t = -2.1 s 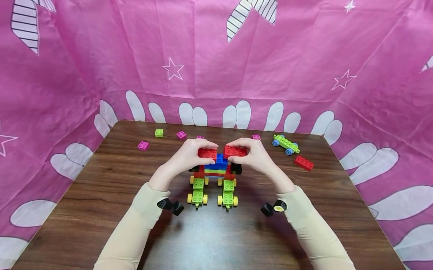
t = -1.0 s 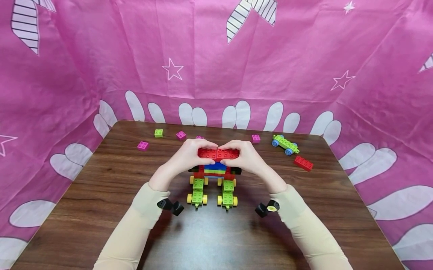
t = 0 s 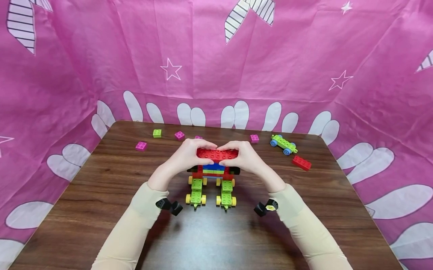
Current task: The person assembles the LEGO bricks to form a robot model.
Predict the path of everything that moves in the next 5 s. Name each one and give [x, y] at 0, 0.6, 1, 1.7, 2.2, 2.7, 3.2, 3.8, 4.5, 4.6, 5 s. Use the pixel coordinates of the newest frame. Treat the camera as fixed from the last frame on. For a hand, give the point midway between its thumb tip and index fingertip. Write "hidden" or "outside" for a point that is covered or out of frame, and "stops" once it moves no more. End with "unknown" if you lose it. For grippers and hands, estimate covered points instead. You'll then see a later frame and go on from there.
right hand: [222, 157] [222, 157] [222, 157] [227, 154] [253, 146] [288, 147] [304, 157] stops

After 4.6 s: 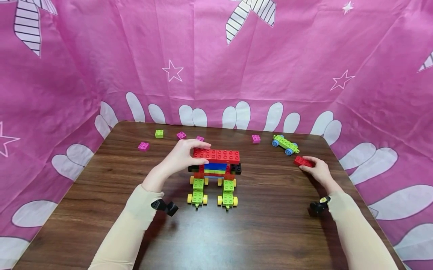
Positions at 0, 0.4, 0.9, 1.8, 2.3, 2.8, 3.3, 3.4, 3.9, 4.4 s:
red 2x4 brick: [304, 162] [301, 160] [290, 152] [244, 138] [227, 142] [220, 147] [219, 149] stops
left hand: [213, 155] [213, 155] [213, 155] [213, 153] [215, 146] [216, 146] [216, 148] stops
right hand: [309, 162] [306, 160] [294, 152] [246, 137] [227, 142] [220, 148] [219, 150] [219, 150] [224, 150] [227, 150]

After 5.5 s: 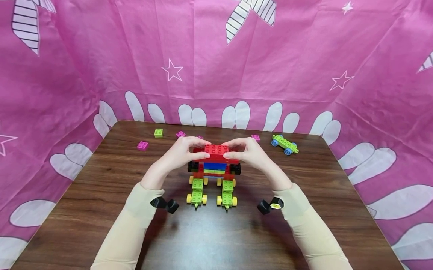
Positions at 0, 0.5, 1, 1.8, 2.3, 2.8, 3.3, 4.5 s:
left hand: [214, 151] [213, 151] [214, 152] [214, 152] [214, 151] [202, 146] [176, 140] [147, 145]
right hand: [227, 151] [227, 151] [227, 151] [227, 152] [227, 151] [226, 152] [221, 150] [217, 152]

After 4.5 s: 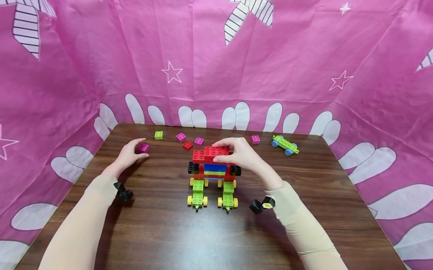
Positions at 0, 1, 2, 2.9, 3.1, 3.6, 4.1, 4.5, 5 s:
pink 2x2 brick: [143, 148] [143, 148] [151, 143] [176, 142] [181, 146] [189, 152] [190, 153] stops
left hand: [148, 147] [148, 148] [156, 143] [183, 143] [189, 147] [196, 153] [198, 153] stops

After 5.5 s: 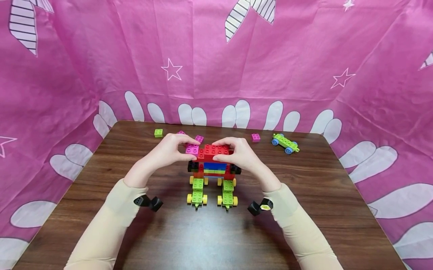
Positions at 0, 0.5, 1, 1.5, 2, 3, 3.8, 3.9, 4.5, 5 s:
left hand: [200, 152] [201, 153] [201, 153] [201, 152] [194, 143] [190, 143] [179, 134] stops
right hand: [217, 151] [217, 152] [217, 152] [216, 152] [217, 153] [218, 155] [208, 149] [205, 149] [200, 154] [199, 156]

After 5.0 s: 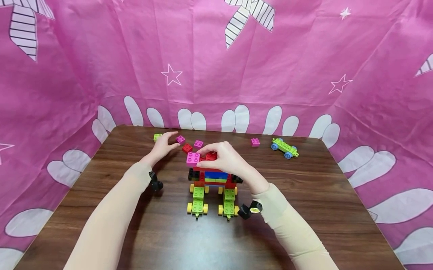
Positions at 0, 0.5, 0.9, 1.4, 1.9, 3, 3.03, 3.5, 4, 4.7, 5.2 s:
pink 2x2 brick: [180, 139] [180, 139] [181, 139] [179, 141] [178, 143] [180, 137] [180, 137] [180, 143] [182, 153] [185, 154] [186, 154]
left hand: [181, 138] [184, 138] [184, 140] [182, 143] [181, 144] [185, 138] [185, 138] [185, 143] [188, 154] [190, 155] [191, 155]

